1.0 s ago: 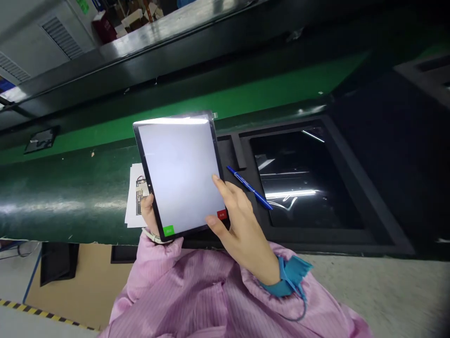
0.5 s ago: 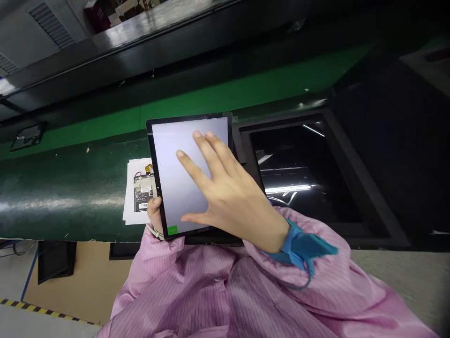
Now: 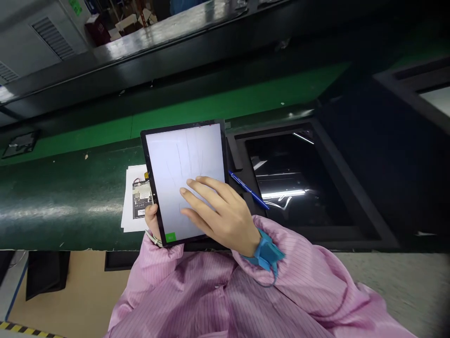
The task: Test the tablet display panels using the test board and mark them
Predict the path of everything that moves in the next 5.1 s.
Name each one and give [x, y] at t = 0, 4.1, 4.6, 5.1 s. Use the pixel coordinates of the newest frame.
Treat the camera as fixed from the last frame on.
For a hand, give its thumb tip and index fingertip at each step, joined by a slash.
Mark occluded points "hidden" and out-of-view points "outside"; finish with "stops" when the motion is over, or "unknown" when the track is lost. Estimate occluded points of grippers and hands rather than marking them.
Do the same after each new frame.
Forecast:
tablet display panel: [187, 182] [199, 177] [197, 176] hidden
clear protective film: hidden [201, 175] [232, 176] [260, 177]
left hand: [155, 198]/[172, 180] [161, 191]/[168, 181] [156, 187]/[172, 179] unknown
right hand: [184, 209]/[183, 193] [223, 152]/[205, 136] unknown

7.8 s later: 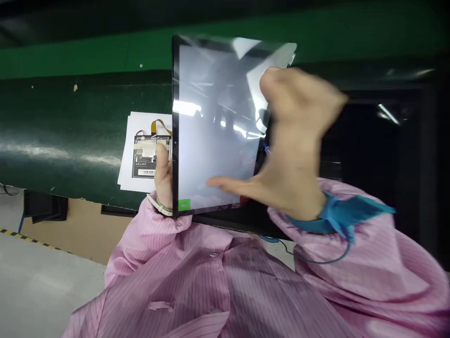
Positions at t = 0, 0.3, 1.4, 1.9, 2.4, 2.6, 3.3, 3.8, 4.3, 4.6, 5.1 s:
tablet display panel: [219, 127] [209, 136] [234, 148] [207, 150] [215, 149] [232, 149] [260, 157] [265, 157] [237, 159] [233, 161] [235, 158]
orange test board flex cable: [158, 125] [158, 125] [158, 125] [158, 125] [158, 125] [158, 125] [158, 125] [158, 125] [161, 139] hidden hidden
left hand: [160, 141]/[187, 128] [168, 139]/[191, 124] [261, 184]/[252, 124] [200, 200]/[191, 170] [202, 176]/[201, 140] [239, 182]/[231, 135] [153, 178]/[159, 164] [154, 177]/[164, 161] [154, 153]/[160, 138] [166, 151]/[165, 158] [172, 155]/[172, 161]
right hand: [208, 180]/[252, 74] [197, 169]/[197, 139] [257, 150]/[220, 107] [195, 184]/[191, 131] [232, 133]/[218, 116] [241, 123]/[245, 62] [275, 139]/[300, 75] [295, 144]/[316, 84] [268, 148]/[274, 114] [272, 150]/[273, 125] [180, 157]/[178, 163]

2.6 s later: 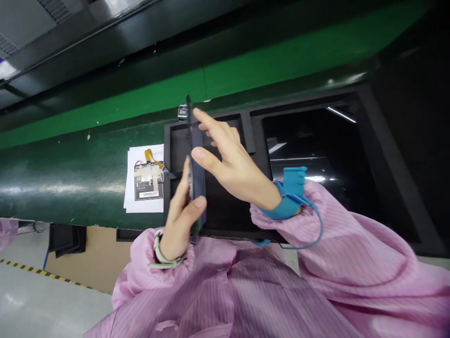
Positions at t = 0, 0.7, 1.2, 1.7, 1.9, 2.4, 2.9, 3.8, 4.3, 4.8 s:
tablet display panel: [196, 171] [227, 172] [236, 171] [222, 174] [218, 177] [214, 175] [214, 175] [219, 169] hidden hidden
orange test board flex cable: [150, 156] [150, 156] [150, 156] [151, 170] hidden hidden hidden [146, 141] stops
left hand: [202, 195]/[195, 161] [155, 200]/[160, 187] [156, 199]/[163, 184] [149, 179]/[153, 167] [160, 176]/[161, 181] [165, 179]/[167, 184] [149, 170]/[152, 167] [186, 185]/[186, 176] unknown
right hand: [193, 155]/[191, 116] [228, 159]/[237, 112] [247, 160]/[255, 114] [241, 163]/[242, 135] [244, 164]/[242, 143] [173, 180]/[172, 185] [175, 170]/[177, 177] [234, 86]/[229, 92] [241, 115]/[236, 110] [228, 154]/[217, 152]

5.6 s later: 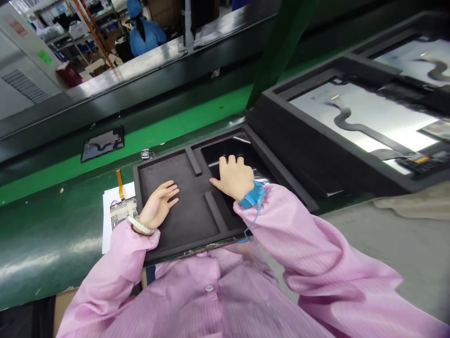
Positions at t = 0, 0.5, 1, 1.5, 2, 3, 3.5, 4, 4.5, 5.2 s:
tablet display panel: [239, 174] [250, 157] [213, 179] [180, 199] stops
blue marker pen: [255, 180] [306, 173] [261, 186] [226, 196] [242, 218] [239, 209] [212, 230] [217, 227] [216, 228] [219, 246]
blue marker cap: hidden hidden hidden hidden [196, 222] [167, 246] [166, 231] [168, 233] [179, 240] hidden
left hand: [171, 189]/[174, 181] [174, 190]/[174, 182] [167, 185]/[174, 181] [160, 203]/[159, 195] [164, 214]/[156, 195] [164, 246]/[174, 254] [166, 234]/[170, 227] [167, 235]/[173, 230] [177, 241]/[185, 238] [184, 253]/[194, 272]
right hand: [213, 175]/[223, 162] [245, 156]/[251, 153] unknown

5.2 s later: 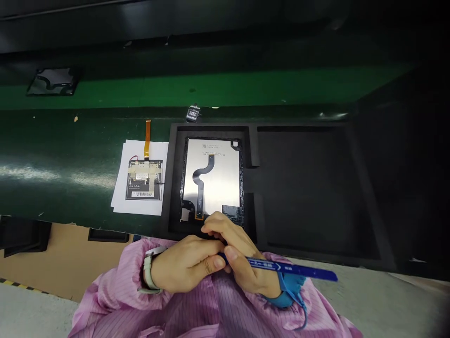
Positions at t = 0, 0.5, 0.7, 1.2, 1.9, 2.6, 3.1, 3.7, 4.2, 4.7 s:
blue marker pen: [274, 267] [267, 168] [290, 176] stops
orange test board flex cable: [148, 138] [148, 138] [140, 134] [150, 132] [173, 162] [176, 174] [177, 175] [178, 176] [152, 166] [152, 166]
left hand: [230, 261]/[221, 272] [156, 145]/[146, 136] [148, 148]/[142, 130] [151, 133]/[154, 143] [177, 161]/[174, 169] [184, 172]/[177, 181] [187, 173]/[176, 181] [182, 173]/[175, 178] [154, 196]/[156, 185] [154, 198]/[159, 183]
right hand: [223, 243]/[202, 236] [261, 174]/[271, 176] [228, 169]/[238, 170] [193, 171]/[189, 177] [186, 177]/[192, 186] [187, 174]/[190, 180] [185, 174]/[190, 181] [182, 177]/[187, 182] [197, 169]/[192, 166] [241, 197]/[244, 183]

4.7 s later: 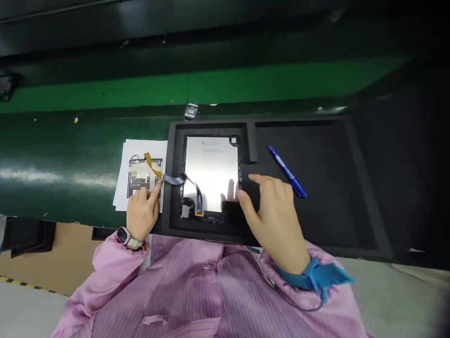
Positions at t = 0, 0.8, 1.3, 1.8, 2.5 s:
tablet display panel: [211, 178] [213, 175] [213, 173] [177, 172] [174, 163]
left hand: [155, 196]/[160, 181] [188, 216]/[188, 198] [189, 220]/[186, 196] [171, 165]/[162, 136] unknown
right hand: [240, 193]/[243, 179] [230, 186]/[245, 164] [242, 174]/[245, 159] [197, 209]/[179, 153] [210, 200]/[216, 159]

